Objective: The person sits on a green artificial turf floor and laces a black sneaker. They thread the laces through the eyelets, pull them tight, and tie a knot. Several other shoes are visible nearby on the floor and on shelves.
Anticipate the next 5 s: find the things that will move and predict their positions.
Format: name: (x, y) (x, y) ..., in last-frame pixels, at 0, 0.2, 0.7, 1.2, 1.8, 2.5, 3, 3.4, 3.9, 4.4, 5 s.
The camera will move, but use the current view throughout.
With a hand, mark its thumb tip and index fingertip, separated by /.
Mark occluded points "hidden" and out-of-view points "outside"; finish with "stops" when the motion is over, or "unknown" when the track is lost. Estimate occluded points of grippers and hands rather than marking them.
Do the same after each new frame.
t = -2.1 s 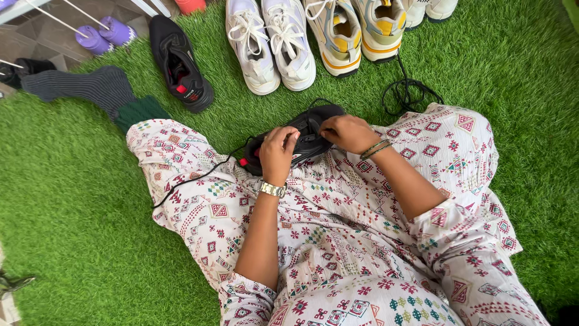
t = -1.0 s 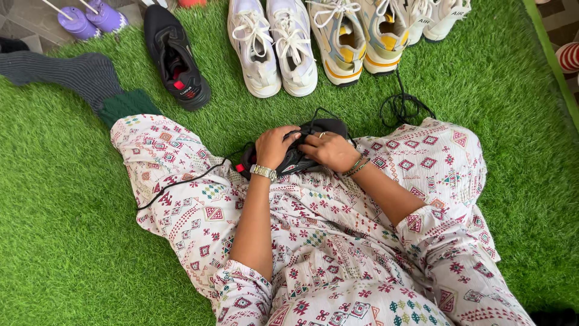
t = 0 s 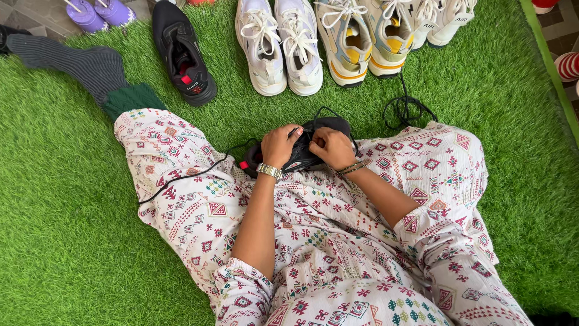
black sneaker with red heel tab: (301, 149) (301, 149) (301, 149) (301, 150) (297, 148) (301, 147) (301, 145) (300, 144) (294, 147) stops
black shoelace: (223, 159) (222, 159) (223, 159) (224, 160) (223, 158) (294, 126) (289, 123) (293, 124) (282, 118) (213, 142) (265, 124)
left hand: (303, 130)/(300, 129) (303, 131)/(300, 130) (303, 130)/(301, 129) (303, 129)/(297, 138) (297, 127)/(298, 125) (280, 122)/(286, 122) (269, 118)/(275, 117) (270, 118)/(276, 119) (248, 113)/(249, 109) (58, 178)/(56, 167) (231, 115)/(224, 103)
right hand: (311, 146)/(317, 143) (311, 145)/(316, 142) (311, 145)/(316, 142) (309, 140)/(315, 138) (306, 139)/(314, 136) (337, 107)/(335, 109) (337, 109)/(341, 107) (344, 126)/(336, 128) (325, 130)/(324, 115) stops

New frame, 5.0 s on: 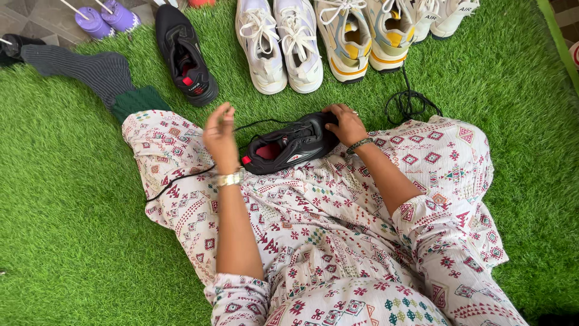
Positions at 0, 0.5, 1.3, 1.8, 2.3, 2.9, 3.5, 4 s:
black sneaker with red heel tab: (292, 144) (291, 145) (290, 144) (295, 144) (295, 127) stops
black shoelace: (267, 120) (267, 120) (266, 122) (276, 112) (314, 100) (332, 125) (315, 115) (317, 116)
left hand: (232, 113)/(225, 102) (256, 141)/(249, 137) (303, 167)/(298, 162) (297, 155)/(295, 152) (288, 156)/(294, 152) (297, 151)/(292, 161) (299, 147)/(295, 151) (311, 149)/(309, 155)
right hand: (327, 128)/(325, 111) (325, 130)/(324, 113) (300, 129)/(297, 123) (308, 115)/(312, 116) (320, 108)/(322, 111) (348, 93)/(347, 103) (304, 147)/(307, 142) (316, 158)/(305, 137)

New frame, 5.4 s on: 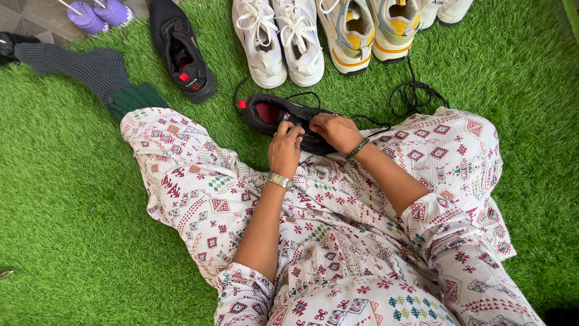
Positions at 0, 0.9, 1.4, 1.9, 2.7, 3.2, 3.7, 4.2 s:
black shoelace: (317, 110) (316, 111) (305, 135) (305, 131) (301, 140) (312, 149) (311, 143) (303, 132)
left hand: (300, 137)/(301, 131) (301, 137)/(301, 132) (307, 142)/(299, 143) (304, 143)/(298, 146) (302, 165)/(294, 173) (301, 131)/(313, 148) (307, 135)/(309, 140) (283, 141)/(286, 141)
right hand: (313, 130)/(312, 125) (310, 134)/(308, 130) (315, 135)/(306, 127) (321, 124)/(324, 106) (320, 122)/(319, 112) (334, 159)/(330, 157) (324, 127)/(319, 110) (325, 126)/(322, 108)

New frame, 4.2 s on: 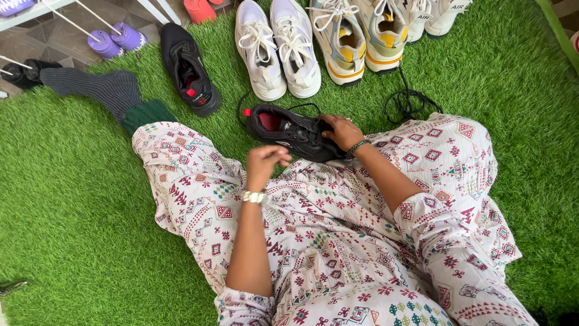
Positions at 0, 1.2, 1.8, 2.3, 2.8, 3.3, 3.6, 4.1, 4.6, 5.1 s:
black shoelace: (303, 140) (306, 135) (305, 152) (302, 162) (304, 163) (304, 136) (305, 135) (350, 120) (308, 149) (306, 153)
left hand: (284, 150)/(287, 149) (306, 146)/(302, 145) (305, 175)/(301, 172) (288, 205)/(290, 202) (286, 224)/(288, 224) (304, 142)/(301, 134) (296, 148)/(297, 140) (297, 144)/(294, 130) (295, 147)/(295, 140) (295, 149)/(294, 142)
right hand: (325, 135)/(322, 117) (326, 136)/(321, 117) (315, 122)/(319, 120) (318, 118)/(321, 121) (317, 119)/(321, 123) (324, 117)/(321, 118) (322, 107)/(319, 111) (480, 49)/(472, 50) (328, 129)/(322, 126) (309, 135)/(306, 129)

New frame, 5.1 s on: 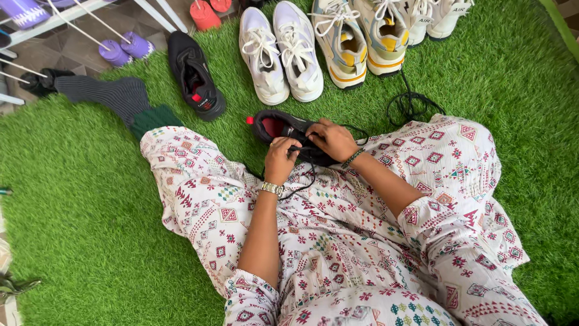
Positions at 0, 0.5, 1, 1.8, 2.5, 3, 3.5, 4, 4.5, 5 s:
black shoelace: (309, 158) (310, 160) (311, 160) (310, 160) (310, 161) (312, 169) (313, 171) (312, 140) (362, 119) (317, 156)
left hand: (298, 154)/(298, 147) (299, 156)/(300, 148) (299, 155)/(300, 148) (301, 155)/(299, 147) (301, 152)/(297, 144) (299, 150)/(298, 139) (298, 147)/(291, 140) (298, 141)/(286, 127) stops
right hand: (311, 139)/(309, 134) (308, 142)/(307, 139) (307, 144)/(306, 140) (304, 143)/(306, 141) (304, 147)/(305, 144) (306, 156)/(305, 147) (305, 147)/(304, 142) (333, 117)/(334, 117) (506, 57)/(500, 62) (503, 60)/(492, 67)

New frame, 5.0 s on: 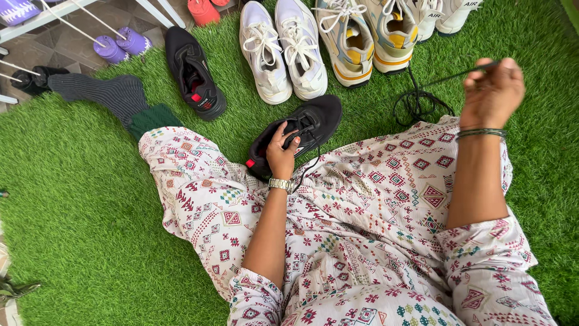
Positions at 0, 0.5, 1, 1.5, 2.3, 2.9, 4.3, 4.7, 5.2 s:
black shoelace: (318, 152) (320, 152) (302, 188) (360, 146) (350, 155) (348, 153) (359, 136) (358, 135) (285, 124)
left hand: (300, 138)/(287, 122) (299, 138)/(288, 123) (292, 140)/(287, 125) (290, 133)/(289, 128) (293, 127)/(290, 122) (290, 127)/(291, 123) (293, 123)/(296, 123) (287, 120)/(287, 121) (213, 123)/(214, 121)
right hand: (509, 56)/(498, 63) (367, 117)/(361, 106) (305, 199)/(307, 193) (445, 185)/(424, 180) (342, 110)/(336, 103) (326, 124)/(325, 114) (298, 137)/(307, 135) (301, 137)/(307, 134) (306, 137)/(307, 132)

